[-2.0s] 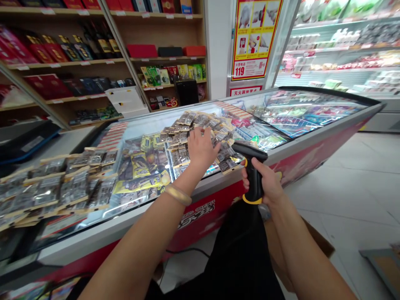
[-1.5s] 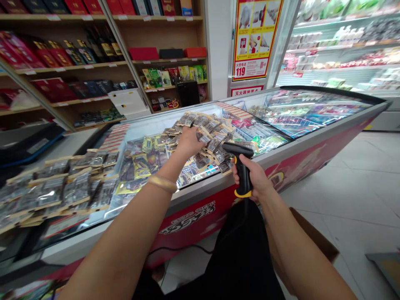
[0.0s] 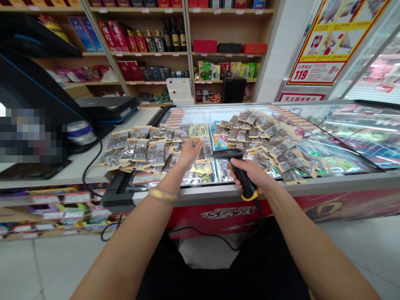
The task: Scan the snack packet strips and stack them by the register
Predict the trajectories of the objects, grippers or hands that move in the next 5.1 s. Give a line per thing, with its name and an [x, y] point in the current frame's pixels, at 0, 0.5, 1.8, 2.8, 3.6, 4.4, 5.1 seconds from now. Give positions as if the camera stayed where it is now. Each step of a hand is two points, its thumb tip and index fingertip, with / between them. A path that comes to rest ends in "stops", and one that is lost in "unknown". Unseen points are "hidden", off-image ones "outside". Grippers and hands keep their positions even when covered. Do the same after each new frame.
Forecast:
black and yellow barcode scanner: [238, 166] [203, 144] [333, 156] [276, 161] [233, 161] [219, 154] [191, 156]
brown snack packet strip: [203, 148] [152, 126] hidden hidden hidden hidden hidden
brown snack packet strip: hidden hidden [267, 133] [230, 135] [201, 147] [163, 139] [146, 146]
left hand: [203, 141]/[202, 143] [151, 117]/[149, 120] [273, 137]/[266, 130] [229, 135]/[226, 136] [197, 145]/[197, 148] [158, 135]/[157, 129] [150, 146]/[151, 138]
right hand: [228, 160]/[230, 170] [196, 136]/[195, 146] [329, 142]/[315, 153] [271, 149]/[265, 157] [228, 151]/[224, 161] [213, 144]/[208, 153] [188, 146]/[183, 156]

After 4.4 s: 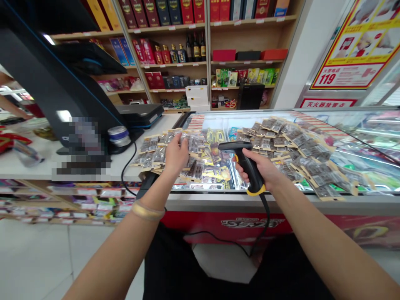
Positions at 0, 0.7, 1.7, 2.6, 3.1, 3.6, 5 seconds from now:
black and yellow barcode scanner: [246, 161] [218, 162] outside [326, 184] [286, 177] [244, 151] [370, 176]
brown snack packet strip: [189, 143] [174, 149] hidden hidden hidden hidden hidden
brown snack packet strip: hidden hidden [323, 164] [267, 145] [239, 145] [184, 130] hidden
left hand: [186, 139]/[184, 134] [179, 149]/[178, 142] [332, 174]/[314, 161] [266, 143]/[263, 146] [237, 142]/[236, 147] [178, 124]/[181, 127] [275, 137]/[273, 129]
right hand: [240, 150]/[234, 159] [214, 151]/[210, 161] outside/[388, 195] [322, 169]/[308, 179] [280, 164]/[273, 175] [238, 138]/[233, 150] [369, 158]/[344, 170]

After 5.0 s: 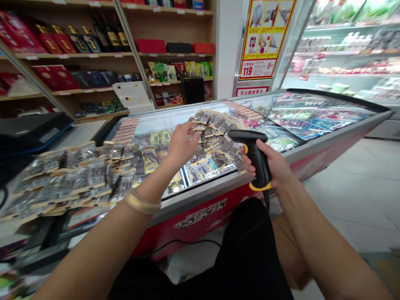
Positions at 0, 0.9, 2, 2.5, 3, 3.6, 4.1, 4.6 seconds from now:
black and yellow barcode scanner: [255, 152] [273, 172] [189, 171] [188, 173] [156, 158] [124, 159] [133, 152] [246, 165]
brown snack packet strip: hidden hidden [157, 159] [158, 159] [103, 145] [100, 157] hidden hidden
right hand: [252, 139]/[243, 151] [272, 160]/[262, 169] [182, 160]/[179, 172] [181, 162]/[180, 174] [147, 147]/[141, 159] [117, 149]/[110, 161] [127, 140]/[119, 153] [244, 150]/[233, 162]

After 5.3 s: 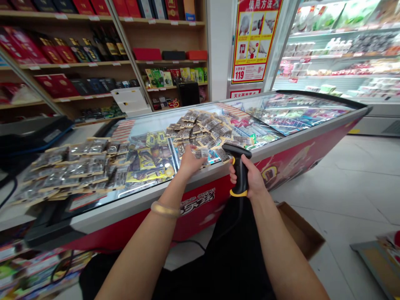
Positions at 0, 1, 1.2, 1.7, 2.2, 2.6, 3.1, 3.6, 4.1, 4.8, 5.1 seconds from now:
black and yellow barcode scanner: [239, 163] [177, 159] [177, 162] [176, 161] [157, 166] [152, 169] [153, 169] [181, 155] [263, 148] [252, 142] [239, 141]
brown snack packet strip: [200, 154] [152, 155] [151, 155] [152, 156] [102, 173] [112, 171] [105, 171] hidden hidden hidden hidden
brown snack packet strip: hidden hidden hidden hidden hidden hidden hidden hidden [234, 144] [232, 145] [222, 147]
left hand: [207, 159]/[197, 149] [156, 162]/[148, 145] [157, 162]/[148, 146] [156, 163]/[148, 147] [110, 181]/[98, 163] [122, 176]/[117, 163] [120, 174]/[115, 158] [140, 153]/[139, 142] [230, 157]/[220, 142] [237, 151]/[242, 145] [227, 151]/[233, 145]
right hand: [240, 153]/[232, 162] [170, 151]/[167, 160] [170, 152]/[169, 162] [169, 154]/[170, 164] [148, 159]/[150, 169] [145, 161]/[146, 171] [146, 160]/[145, 171] [177, 145]/[174, 157] [263, 139]/[253, 147] [252, 132]/[246, 143] [237, 131]/[233, 140]

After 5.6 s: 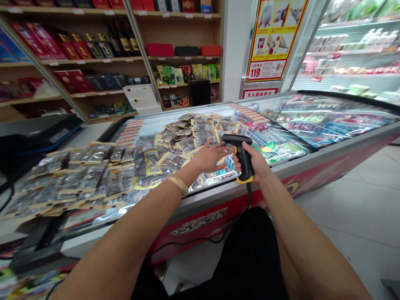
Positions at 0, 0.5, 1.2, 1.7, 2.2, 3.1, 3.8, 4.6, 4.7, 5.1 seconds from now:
black and yellow barcode scanner: [242, 152] [219, 156] [206, 161] [205, 161] [207, 160] [115, 162] [161, 155] [217, 161] [208, 161] [195, 165]
brown snack packet strip: [217, 158] [201, 168] [201, 168] [201, 168] [201, 168] hidden hidden hidden hidden hidden
brown snack packet strip: [174, 160] [171, 161] [165, 147] [167, 146] [164, 148] hidden hidden hidden hidden hidden
brown snack packet strip: hidden hidden hidden hidden hidden hidden hidden [172, 152] [159, 147] [157, 152]
left hand: [226, 166]/[233, 155] [179, 168]/[163, 156] [167, 139]/[165, 141] [168, 138]/[166, 139] [164, 140]/[166, 143] unknown
right hand: [240, 142]/[235, 152] [215, 144]/[210, 153] [200, 153]/[199, 162] [198, 153]/[199, 163] [201, 153]/[200, 161] [105, 152]/[103, 165] [148, 143]/[148, 156] [214, 151]/[208, 160] [205, 152]/[200, 160] [190, 154]/[186, 163]

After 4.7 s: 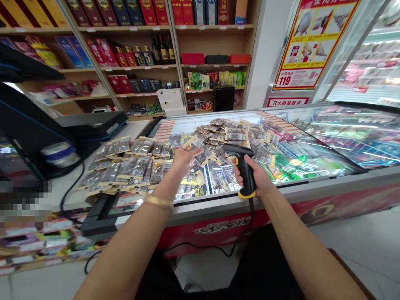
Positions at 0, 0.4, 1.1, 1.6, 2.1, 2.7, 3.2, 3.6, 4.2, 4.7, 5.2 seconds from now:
black and yellow barcode scanner: [244, 165] [230, 167] [224, 166] [223, 166] [223, 167] [197, 169] [196, 174] [229, 168] [280, 163] stops
brown snack packet strip: [195, 146] [191, 150] [191, 149] [191, 148] [192, 150] [159, 155] [155, 163] hidden hidden hidden hidden
left hand: [206, 151]/[194, 147] [191, 142]/[189, 145] [190, 143]/[190, 145] [190, 143]/[191, 146] [190, 142]/[191, 146] [153, 149]/[149, 141] [155, 159]/[156, 152] [187, 154]/[187, 147] [250, 172]/[233, 159] [244, 176]/[232, 156] [242, 179]/[233, 156]
right hand: [242, 155]/[234, 163] [228, 155]/[220, 164] [216, 158]/[217, 167] [215, 158]/[217, 167] [216, 158]/[216, 167] [191, 157]/[187, 168] [188, 163]/[186, 174] [226, 154]/[218, 166] [283, 150]/[269, 161] [279, 151]/[268, 163] [279, 152]/[268, 162]

